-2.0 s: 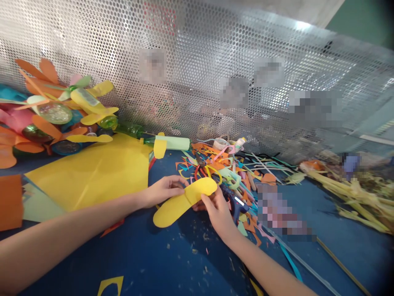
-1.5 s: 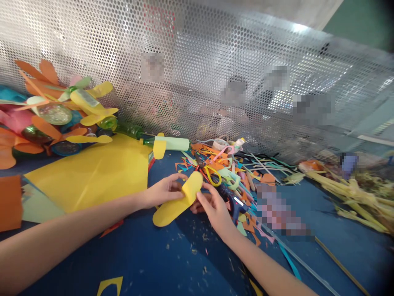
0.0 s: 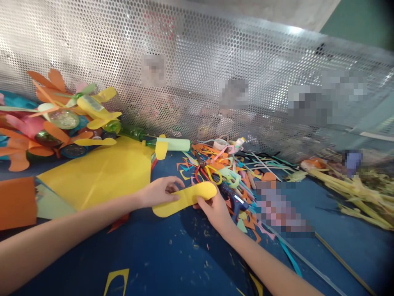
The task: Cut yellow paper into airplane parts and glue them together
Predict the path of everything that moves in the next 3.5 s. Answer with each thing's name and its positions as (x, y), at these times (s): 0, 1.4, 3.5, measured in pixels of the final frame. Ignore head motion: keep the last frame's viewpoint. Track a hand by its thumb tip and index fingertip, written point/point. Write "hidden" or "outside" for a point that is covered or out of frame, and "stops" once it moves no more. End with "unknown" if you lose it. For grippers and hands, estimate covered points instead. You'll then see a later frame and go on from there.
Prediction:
yellow paper wing cutout: (185, 198) (179, 196) (168, 161)
red and yellow scissors: (208, 173) (204, 171) (217, 200)
left hand: (181, 198)/(184, 189) (179, 201)/(188, 186) (166, 169)/(174, 147)
right hand: (198, 194)/(203, 185) (208, 178)/(210, 174) (217, 204)/(215, 213)

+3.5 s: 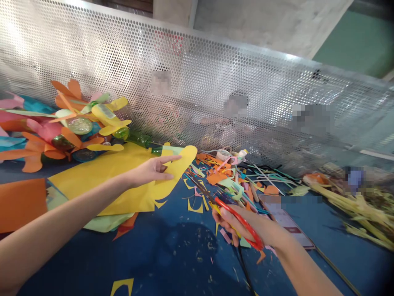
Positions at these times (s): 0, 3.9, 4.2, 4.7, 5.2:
yellow paper wing cutout: (175, 170) (174, 188) (168, 193) (168, 206) (160, 178)
red and yellow scissors: (223, 210) hidden (225, 214) (228, 204) (224, 204)
left hand: (174, 178)/(181, 157) (175, 195)/(187, 172) (169, 194)/(180, 183) (169, 203)/(177, 194) (163, 176)/(167, 169)

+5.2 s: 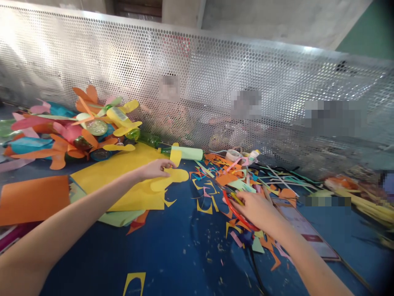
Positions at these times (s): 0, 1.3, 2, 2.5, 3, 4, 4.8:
yellow paper wing cutout: (170, 178) (178, 178) stops
red and yellow scissors: (235, 206) (264, 191) (261, 192) (264, 195) stops
small yellow paper sheet: (138, 195) (138, 195) (138, 195) (138, 195) (138, 195) (134, 203) (131, 217)
left hand: (172, 176)/(177, 169) (173, 174)/(178, 168) (175, 173)/(179, 171) (172, 173)/(167, 172) (167, 186)/(171, 177) (154, 195)/(168, 176) (156, 211)/(168, 197)
right hand: (229, 197)/(241, 209) (258, 187)/(257, 189) (257, 188)/(254, 186) (219, 188)/(217, 186) (174, 217)/(167, 203) (200, 182)/(201, 173) (200, 177)/(198, 167)

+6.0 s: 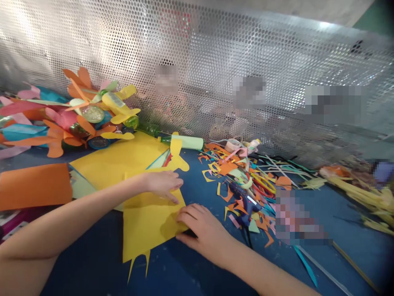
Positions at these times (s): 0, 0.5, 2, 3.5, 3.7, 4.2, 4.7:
small yellow paper sheet: (151, 217) (170, 208) (196, 199) (195, 193) stops
left hand: (181, 202)/(175, 192) (185, 215)/(184, 211) (179, 221)/(182, 223) (180, 210)/(185, 214) (181, 211)/(186, 213) (179, 212)/(185, 214) (177, 212)/(189, 218)
right hand: (178, 241)/(175, 224) (210, 221)/(206, 222) (215, 229)/(213, 223) (214, 210)/(217, 207) (213, 209)/(217, 207) (214, 210)/(218, 208) (213, 210)/(214, 212)

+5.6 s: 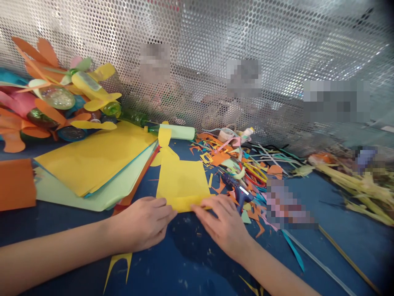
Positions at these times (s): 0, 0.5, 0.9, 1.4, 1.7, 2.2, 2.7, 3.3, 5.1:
red and yellow scissors: (254, 172) (254, 172) (254, 172) (254, 172) (254, 172) (254, 172) (254, 172) (254, 172) (247, 167)
small yellow paper sheet: (183, 187) (184, 185) (184, 187) (184, 186) (185, 187) (184, 187) (186, 192) (200, 171) (190, 179)
left hand: (168, 222)/(176, 219) (168, 222)/(177, 218) (169, 225)/(178, 217) (169, 225)/(178, 217) (156, 217)/(161, 223) (159, 200)/(160, 198) (145, 221)/(182, 188) (183, 167)/(189, 162) (178, 172)/(182, 176)
right hand: (201, 214)/(192, 207) (193, 226)/(186, 212) (213, 216)/(210, 221) (198, 224)/(191, 210) (198, 222)/(190, 211) (203, 210)/(194, 201) (215, 210)/(208, 208) (237, 184)/(236, 186) (247, 165)/(248, 161)

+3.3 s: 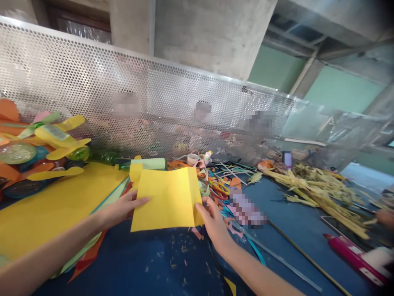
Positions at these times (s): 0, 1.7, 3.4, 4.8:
red and yellow scissors: (217, 188) (211, 186) (195, 215) (193, 214)
small yellow paper sheet: (166, 199) (160, 209) (144, 175) (150, 181)
left hand: (149, 198)/(158, 192) (147, 204)/(153, 208) (131, 184)/(134, 179) (135, 189)/(138, 182)
right hand: (197, 203)/(198, 205) (210, 185)/(211, 180) (191, 213)/(187, 225) (189, 214)/(185, 223)

